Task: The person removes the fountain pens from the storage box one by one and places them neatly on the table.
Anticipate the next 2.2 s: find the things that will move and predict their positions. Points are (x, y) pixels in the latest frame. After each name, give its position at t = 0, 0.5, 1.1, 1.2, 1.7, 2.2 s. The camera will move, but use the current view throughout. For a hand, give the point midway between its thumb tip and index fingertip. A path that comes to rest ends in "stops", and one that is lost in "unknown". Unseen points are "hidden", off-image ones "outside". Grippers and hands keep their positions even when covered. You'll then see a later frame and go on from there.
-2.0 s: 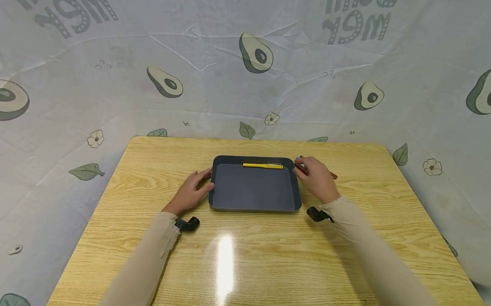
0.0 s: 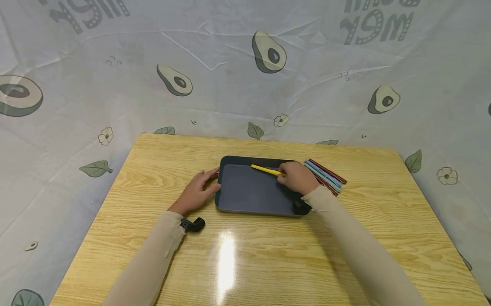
yellow fountain pen: (270, 171) (281, 166) (300, 161) (305, 159) (324, 158) (333, 159)
right hand: (283, 175) (295, 171) (315, 169) (319, 168) (337, 166) (346, 166)

